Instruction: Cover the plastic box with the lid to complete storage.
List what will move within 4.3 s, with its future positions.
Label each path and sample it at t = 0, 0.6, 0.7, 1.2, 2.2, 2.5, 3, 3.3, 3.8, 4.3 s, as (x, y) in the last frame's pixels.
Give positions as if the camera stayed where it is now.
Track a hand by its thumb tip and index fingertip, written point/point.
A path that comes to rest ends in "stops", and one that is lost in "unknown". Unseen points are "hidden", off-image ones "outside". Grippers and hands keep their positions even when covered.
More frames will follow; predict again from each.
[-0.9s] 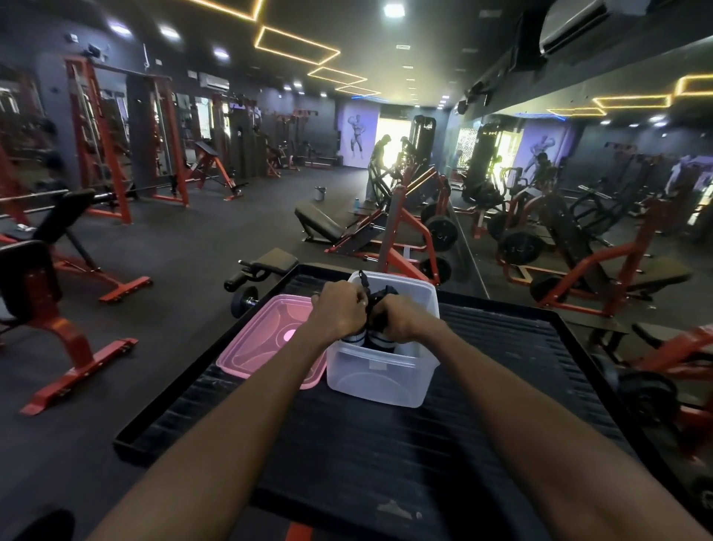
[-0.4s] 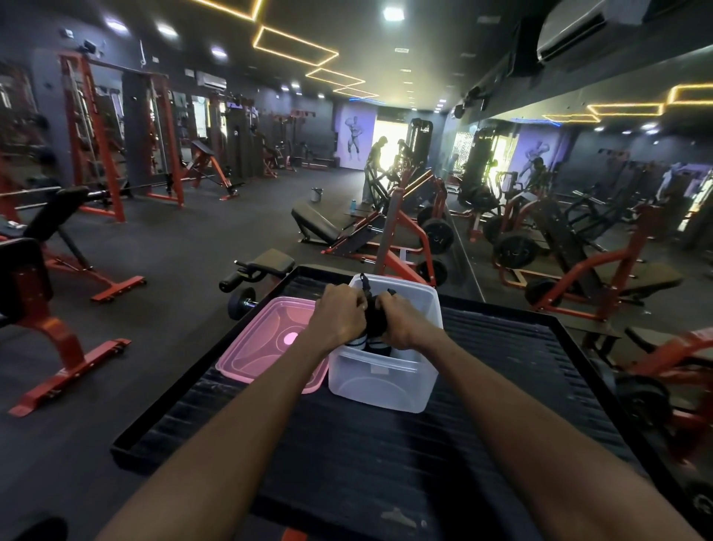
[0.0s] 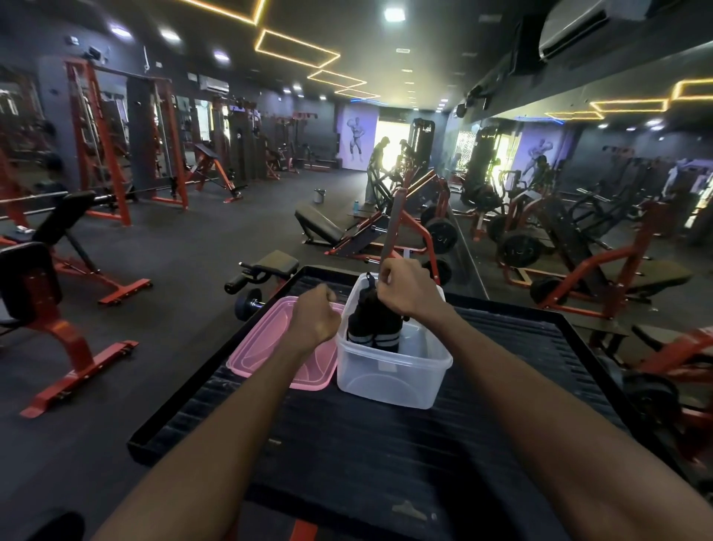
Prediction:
pink plastic lid: (285, 341) (286, 340) (283, 341) (304, 280) (385, 294) (398, 306) (400, 307) (397, 313) stops
left hand: (325, 309)/(333, 310) (337, 370)/(325, 371) (335, 369)/(324, 369) (284, 284)/(277, 282) (323, 288)/(317, 299) (342, 299)/(333, 307) (348, 303)/(339, 308) (355, 305)/(346, 302) (368, 300)/(360, 298) (364, 302)/(356, 296)
right hand: (377, 289)/(377, 288) (336, 321)/(332, 322) (338, 322)/(334, 323) (348, 310)/(341, 316) (425, 303)/(445, 295) (440, 318)/(458, 312) (435, 315)/(456, 309) (432, 316)/(450, 310) (406, 307)/(428, 301) (405, 308)/(425, 302)

